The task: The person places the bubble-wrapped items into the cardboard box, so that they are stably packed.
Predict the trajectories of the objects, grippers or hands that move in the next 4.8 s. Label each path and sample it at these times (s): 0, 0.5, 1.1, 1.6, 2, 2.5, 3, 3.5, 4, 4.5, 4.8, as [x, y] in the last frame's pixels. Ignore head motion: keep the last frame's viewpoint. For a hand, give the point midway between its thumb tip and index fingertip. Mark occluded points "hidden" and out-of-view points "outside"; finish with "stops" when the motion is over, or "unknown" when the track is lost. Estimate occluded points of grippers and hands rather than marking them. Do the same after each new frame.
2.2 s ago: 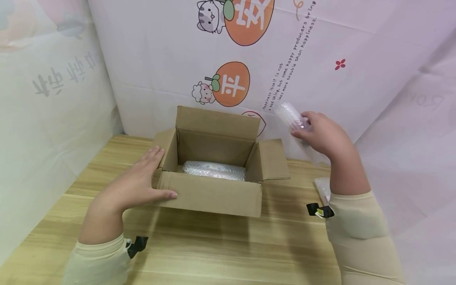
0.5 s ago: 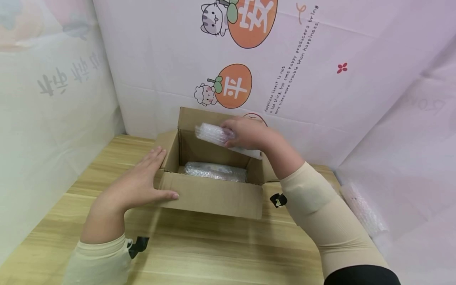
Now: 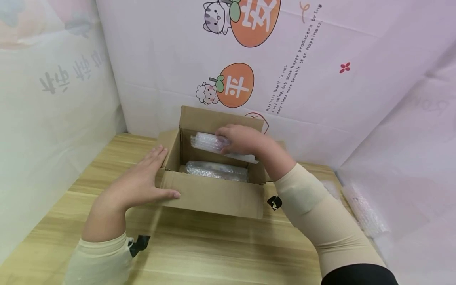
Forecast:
bubble-wrapped tube with red mark: [224, 147] [225, 162] stops
right hand: [222, 144] [227, 143] [255, 135] [288, 133] [318, 140] [343, 163] [341, 187] [339, 195] [340, 199] stops

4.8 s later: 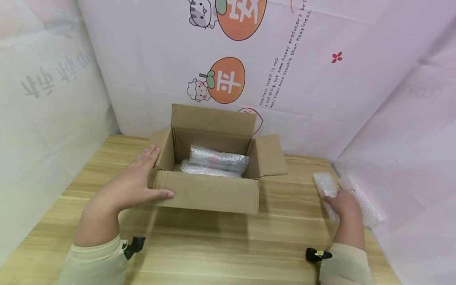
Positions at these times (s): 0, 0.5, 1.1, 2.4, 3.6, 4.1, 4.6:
flat white bubble-wrapped packet: [328, 196] [325, 191] [324, 182] [314, 147] [264, 118] [240, 128] [223, 136]
right hand: [335, 192] [332, 187] [328, 177] [319, 147] [274, 123] [247, 126] [229, 135]

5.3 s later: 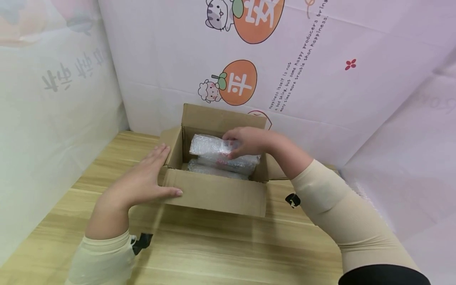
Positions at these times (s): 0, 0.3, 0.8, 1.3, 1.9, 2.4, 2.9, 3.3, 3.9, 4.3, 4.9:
flat white bubble-wrapped packet: [224, 151] [222, 166] stops
right hand: [229, 150] [229, 149] [247, 139] [281, 131] [323, 145] [360, 159] [372, 182] [371, 195] [368, 205] stops

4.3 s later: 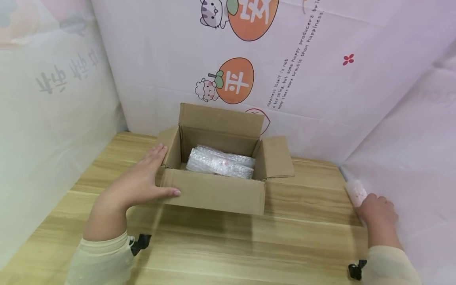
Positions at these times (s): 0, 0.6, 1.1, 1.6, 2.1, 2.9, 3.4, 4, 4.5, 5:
pink bubble-wrapped packet: [368, 207] [363, 207] [359, 198] [353, 182] [342, 161] [300, 133] [268, 125] [241, 131] [227, 141] hidden
right hand: [371, 204] [367, 205] [362, 195] [354, 176] [344, 157] [307, 136] [280, 128] [249, 131] [234, 140] unknown

